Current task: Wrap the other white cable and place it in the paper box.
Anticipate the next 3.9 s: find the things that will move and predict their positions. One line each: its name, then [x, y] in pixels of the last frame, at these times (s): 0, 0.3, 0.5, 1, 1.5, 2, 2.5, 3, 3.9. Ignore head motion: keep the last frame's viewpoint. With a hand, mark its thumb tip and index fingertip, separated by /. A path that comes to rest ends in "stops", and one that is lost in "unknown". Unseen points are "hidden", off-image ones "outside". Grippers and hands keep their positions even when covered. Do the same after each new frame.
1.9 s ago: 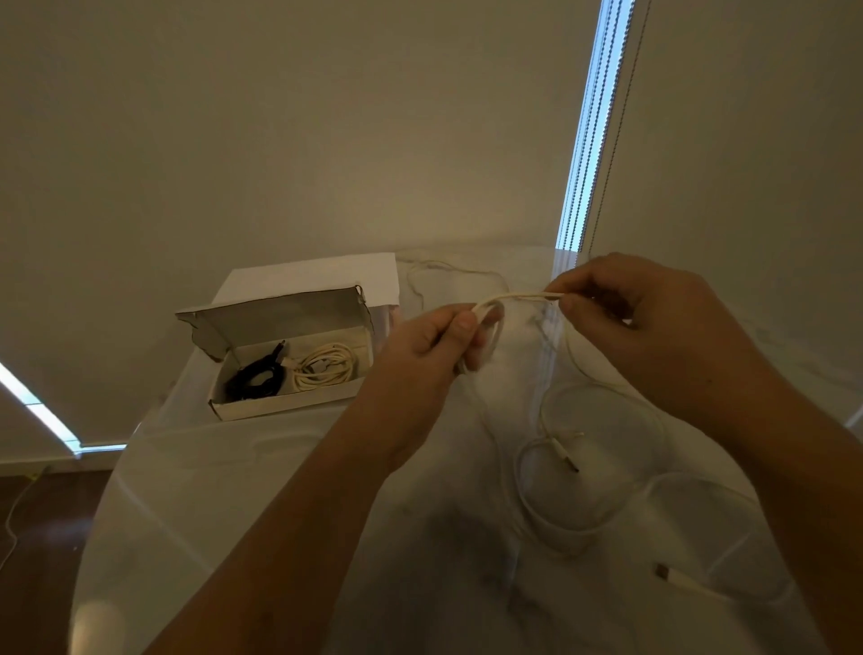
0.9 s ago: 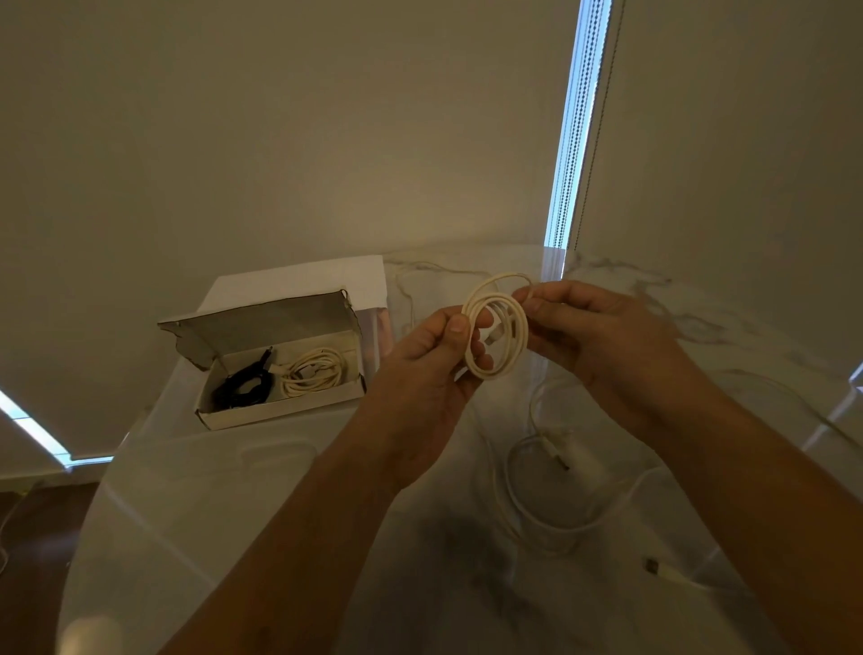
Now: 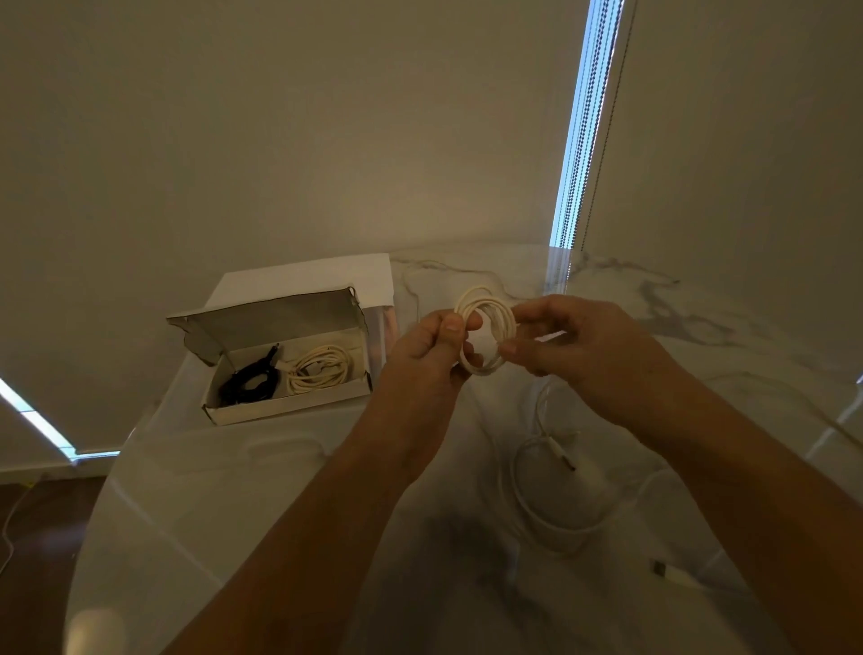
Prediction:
white cable, small coil: [485, 330] [475, 333] [495, 331] [476, 312] [494, 315] [479, 314] [478, 319] [503, 304] [338, 334]
left hand: [454, 319]/[485, 325] [445, 318]/[475, 324] [460, 315]/[493, 323] [442, 304]/[474, 306] [460, 315]/[492, 309] [447, 317]/[476, 310] [440, 313]/[472, 316] [470, 312]/[489, 309] [335, 342]/[334, 323]
right hand: [503, 344]/[502, 322] [561, 296]/[557, 300] [600, 265]/[595, 265] [572, 299]/[565, 293] [530, 320]/[526, 314] [518, 320]/[496, 326] [497, 325]/[500, 344] [529, 302]/[517, 334] [492, 325]/[482, 348]

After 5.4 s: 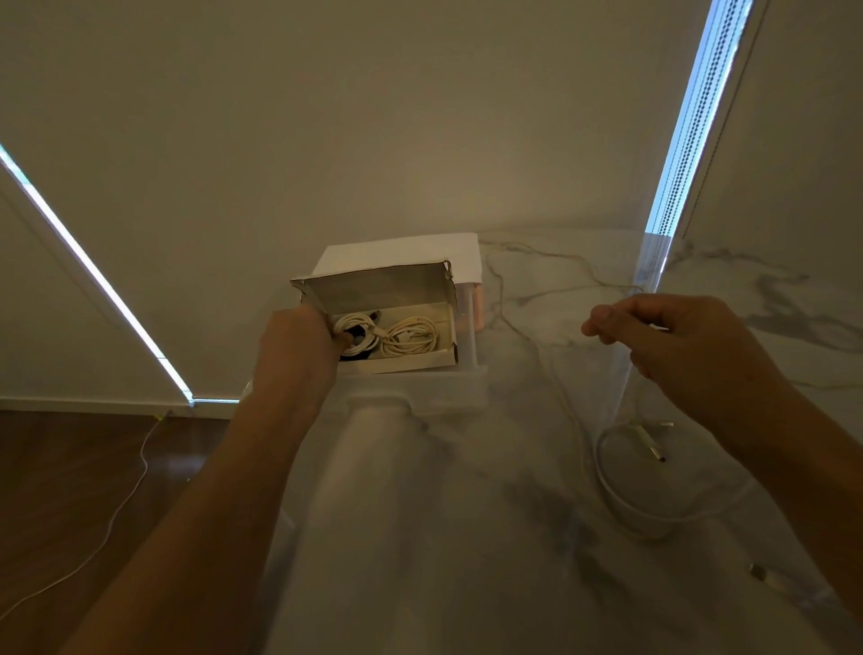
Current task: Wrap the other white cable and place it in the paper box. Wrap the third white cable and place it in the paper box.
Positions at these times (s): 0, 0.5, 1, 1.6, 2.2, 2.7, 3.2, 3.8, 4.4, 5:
long white cable: [642, 432] [642, 432] [654, 439] [607, 344] [577, 326] [525, 345] [588, 321] [587, 322] [547, 313] [521, 296]
left hand: [351, 334]/[328, 343] [361, 309]/[343, 322] [562, 319]/[546, 332] [590, 326]/[600, 334] [563, 310]/[597, 318] [492, 284]/[503, 265] [566, 316]/[585, 293] [557, 327]/[610, 336] [517, 281]/[539, 271] [514, 290]/[539, 290]
right hand: [600, 302]/[585, 325] [608, 317]/[598, 337] [620, 435]/[667, 419] [601, 337]/[586, 336] [589, 324]/[586, 328] [547, 384]/[527, 365] [606, 312]/[602, 311] [632, 297]/[615, 296] [571, 364]/[552, 385] [559, 348]/[533, 358]

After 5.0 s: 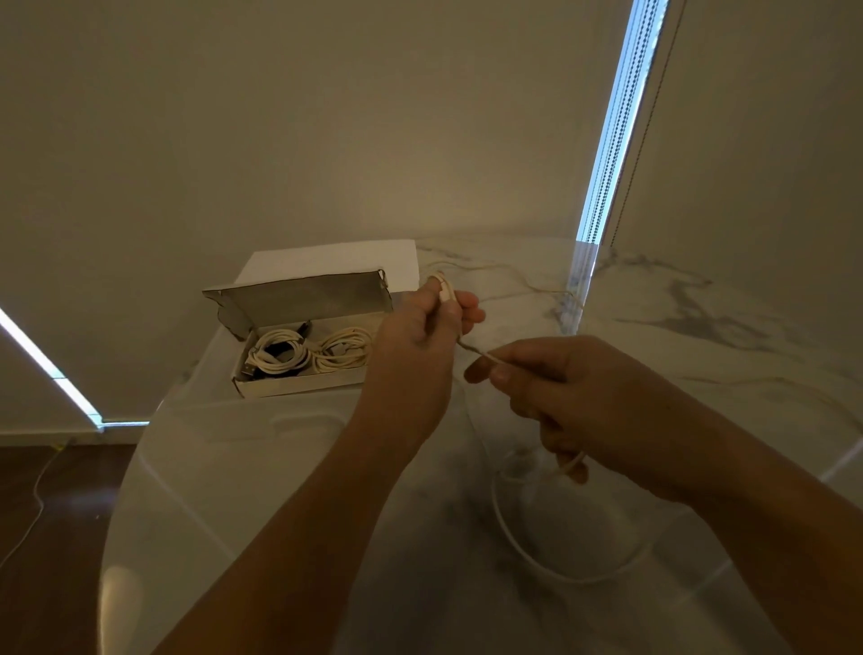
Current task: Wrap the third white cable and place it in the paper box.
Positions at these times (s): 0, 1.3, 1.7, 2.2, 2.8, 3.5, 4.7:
long white cable: [450, 308] [486, 318] [441, 312] [456, 317] [500, 364] [458, 307] [509, 364]
left hand: [447, 300]/[472, 299] [466, 286]/[502, 287] [421, 280]/[444, 269] [451, 307]/[475, 303] [502, 329]/[544, 364] [436, 270]/[484, 271] [496, 349]/[527, 361]
right hand: [491, 361]/[466, 371] [537, 306]/[511, 313] [484, 370]/[466, 356] [502, 348]/[498, 358] [564, 308]/[564, 300] [525, 334]/[505, 347] [554, 302]/[567, 297]

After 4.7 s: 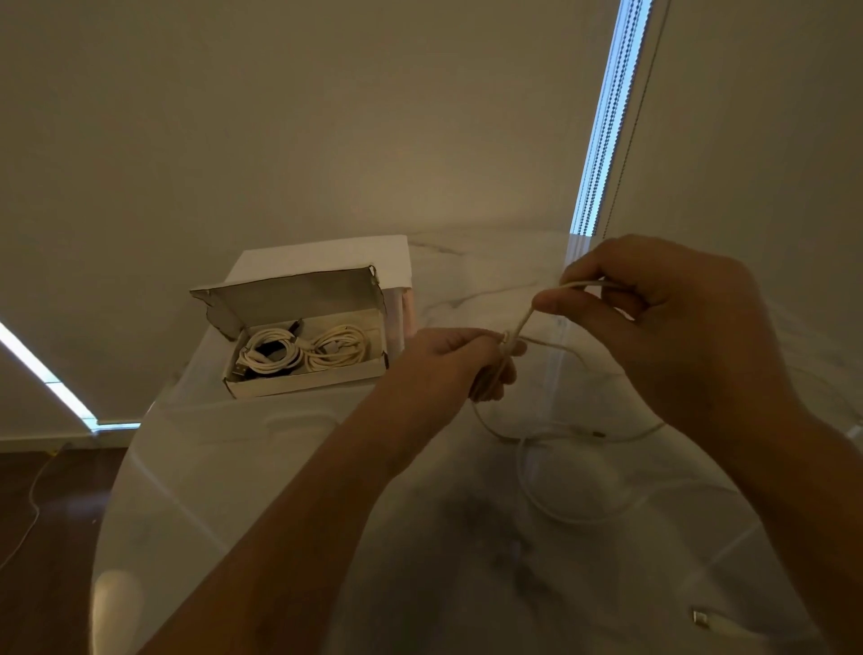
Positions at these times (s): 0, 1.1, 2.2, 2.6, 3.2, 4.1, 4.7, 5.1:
long white cable: [502, 358] [466, 312] [498, 342] [501, 371] [469, 328] [406, 300] [493, 344] [498, 367]
left hand: [488, 343]/[520, 355] [446, 279]/[490, 281] [488, 332]/[517, 351] [521, 319]/[550, 358] [456, 278]/[500, 299] [395, 284]/[413, 276] [483, 326]/[510, 352] [513, 328]/[542, 360]
right hand: [545, 294]/[558, 289] [528, 316]/[523, 351] [506, 345]/[505, 351] [541, 332]/[552, 324] [541, 305]/[520, 306] [487, 410]/[471, 413] [519, 320]/[527, 332] [534, 338]/[564, 333]

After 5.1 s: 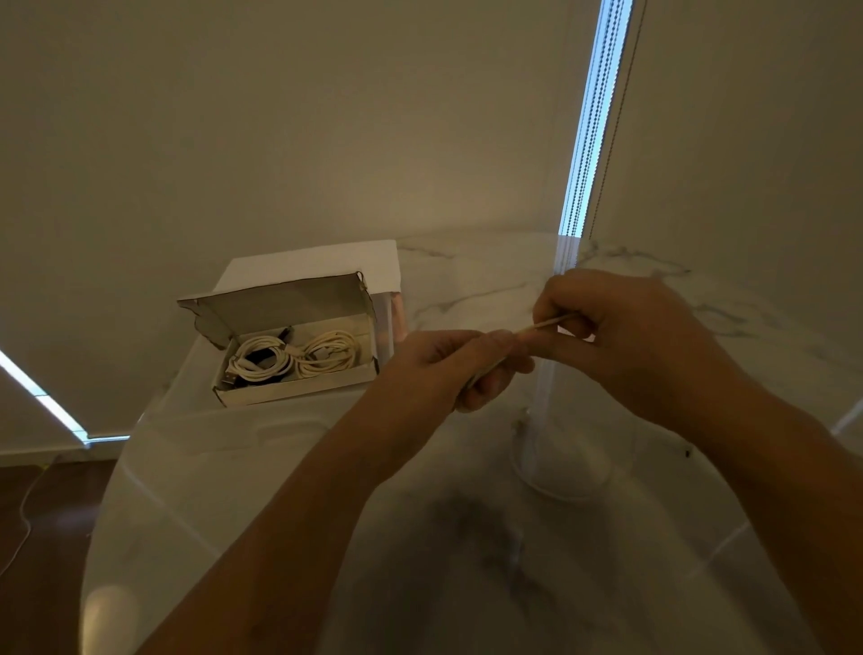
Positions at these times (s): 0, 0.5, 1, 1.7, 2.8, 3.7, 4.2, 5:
long white cable: [485, 370] [484, 356] [438, 314] [405, 297] [485, 372] [456, 329] [456, 332] [446, 328]
short white USB cable: [587, 498] [587, 498] [587, 498] [587, 498] [587, 498] [587, 498] [556, 404] [534, 369]
left hand: [499, 331]/[528, 362] [474, 308]/[508, 349] [408, 268]/[458, 278] [374, 273]/[402, 264] [495, 342]/[508, 371] [478, 326]/[480, 337] [474, 331]/[476, 348] [464, 322]/[471, 340]
right hand: [520, 340]/[549, 336] [521, 331]/[540, 342] [514, 327]/[513, 349] [499, 360]/[496, 385] [510, 366]/[517, 347] [502, 365]/[502, 324] [522, 314]/[546, 323] [549, 311]/[579, 320]

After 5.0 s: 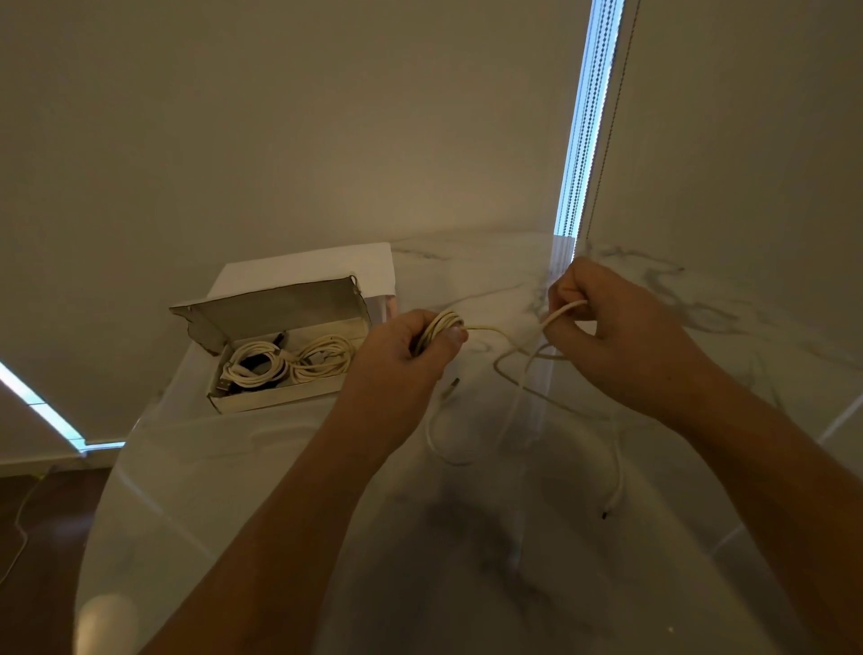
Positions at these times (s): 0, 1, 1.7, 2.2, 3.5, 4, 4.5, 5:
long white cable: [440, 331] [408, 309] [409, 306] [394, 306] [460, 347] [436, 316] [408, 308] [463, 347]
short white USB cable: [526, 371] [532, 418] stops
left hand: [458, 324]/[465, 343] [420, 292]/[430, 316] [413, 285]/[422, 320] [396, 285]/[413, 289] [456, 316]/[476, 331] [418, 283]/[450, 279] [391, 283]/[411, 271] [460, 330]/[483, 360]
right hand: [542, 312]/[572, 320] [644, 293]/[648, 292] [662, 308]/[665, 281] [642, 272]/[629, 283] [529, 277]/[499, 334] [494, 328]/[476, 346] [447, 393]/[428, 359] [475, 369]/[474, 378]

